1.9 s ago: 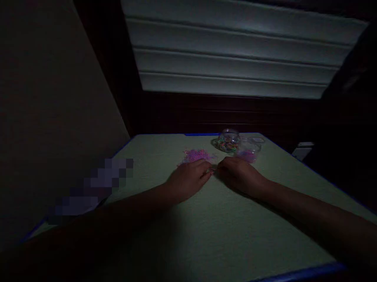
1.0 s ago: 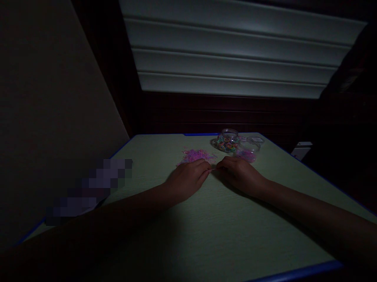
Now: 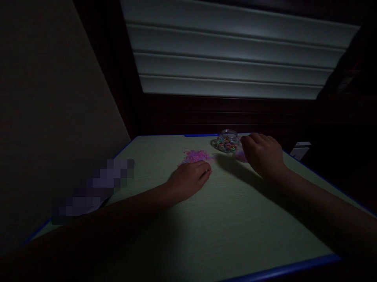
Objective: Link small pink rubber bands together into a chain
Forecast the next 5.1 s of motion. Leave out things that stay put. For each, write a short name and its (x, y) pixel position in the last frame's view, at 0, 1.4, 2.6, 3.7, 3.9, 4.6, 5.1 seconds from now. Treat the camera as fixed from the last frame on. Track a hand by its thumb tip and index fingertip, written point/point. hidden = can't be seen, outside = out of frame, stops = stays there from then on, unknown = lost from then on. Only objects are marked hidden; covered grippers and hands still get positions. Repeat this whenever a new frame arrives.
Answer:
small pink rubber band: hidden (216, 162) (213, 161) (217, 165) (217, 168) stops
left hand: (208, 173)/(209, 174) (209, 173)/(209, 175) (210, 174)/(210, 176) (214, 176)/(211, 172) (214, 176)/(212, 173) (215, 179)/(212, 174) (211, 174)/(213, 174)
right hand: (246, 146)/(245, 144) (222, 166)/(217, 166) (217, 162)/(215, 164) (224, 167)/(222, 169) (224, 170)/(221, 171) stops

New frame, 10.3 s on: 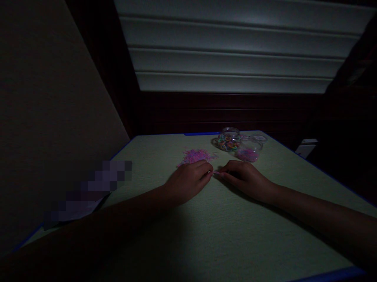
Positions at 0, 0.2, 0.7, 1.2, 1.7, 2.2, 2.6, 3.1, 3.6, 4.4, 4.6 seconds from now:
small pink rubber band: (217, 173) (217, 173) (218, 172) (217, 170) (217, 171) (217, 171) (218, 170) (220, 168) (253, 141) (255, 141) hidden
right hand: (222, 176)/(219, 178) (223, 175)/(220, 177) (224, 173)/(220, 175) (224, 173)/(221, 175) (224, 174)/(220, 175) (224, 174)/(220, 173) (228, 172)/(222, 172) (229, 172)/(226, 171) (259, 142)/(256, 143) (260, 142)/(259, 144) (251, 149)/(248, 149)

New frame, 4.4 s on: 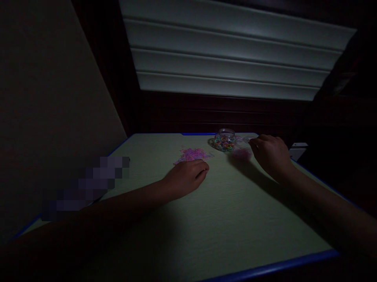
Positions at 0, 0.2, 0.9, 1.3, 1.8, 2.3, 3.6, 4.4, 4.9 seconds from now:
small pink rubber band: hidden hidden (202, 164) (202, 165) (203, 163) (204, 163) (207, 163) stops
left hand: (206, 172)/(207, 174) (204, 170)/(206, 170) (197, 168)/(197, 168) (198, 168)/(197, 167) (198, 168)/(197, 168) (197, 168)/(196, 169) (198, 169)/(198, 168) (206, 168)/(208, 161) (205, 168)/(207, 166)
right hand: (254, 144)/(252, 146) (245, 150)/(242, 150) (205, 169)/(206, 170) (204, 168)/(206, 169) (208, 168)/(205, 161) (209, 166)/(205, 165) (211, 164)/(211, 166) (216, 165)/(215, 167) (216, 165)/(215, 167)

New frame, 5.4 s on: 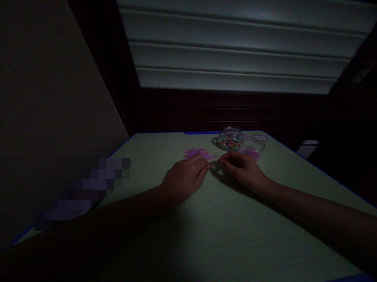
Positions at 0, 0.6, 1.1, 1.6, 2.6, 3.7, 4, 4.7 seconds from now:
right hand: (222, 163)/(219, 164) (219, 168)/(218, 167) (221, 167)/(219, 168) (220, 168)/(219, 168) (220, 169)/(218, 169) (221, 168)/(217, 167) (221, 167)/(218, 168) (225, 171)/(220, 171)

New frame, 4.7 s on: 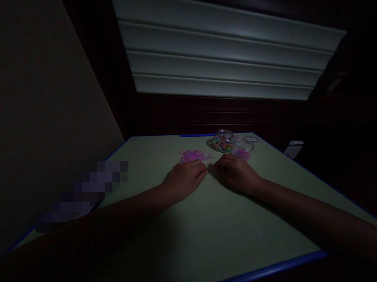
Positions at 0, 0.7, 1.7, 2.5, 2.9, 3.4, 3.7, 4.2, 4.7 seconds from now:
small pink rubber band: (213, 167) (246, 142) hidden hidden hidden hidden hidden hidden hidden
left hand: (205, 173)/(205, 174) (204, 172)/(205, 175) (202, 171)/(202, 172) (201, 171)/(201, 172) (201, 170)/(201, 172) (203, 170)/(204, 165) (205, 171)/(206, 166) (205, 170)/(206, 169) (203, 170)/(204, 170)
right hand: (219, 171)/(214, 171) (250, 141)/(247, 142) (237, 152)/(232, 150) (210, 167)/(208, 165) (211, 164)/(210, 166) (218, 165)/(216, 166) (218, 165)/(215, 168) (217, 167)/(214, 169) (214, 173)/(213, 168)

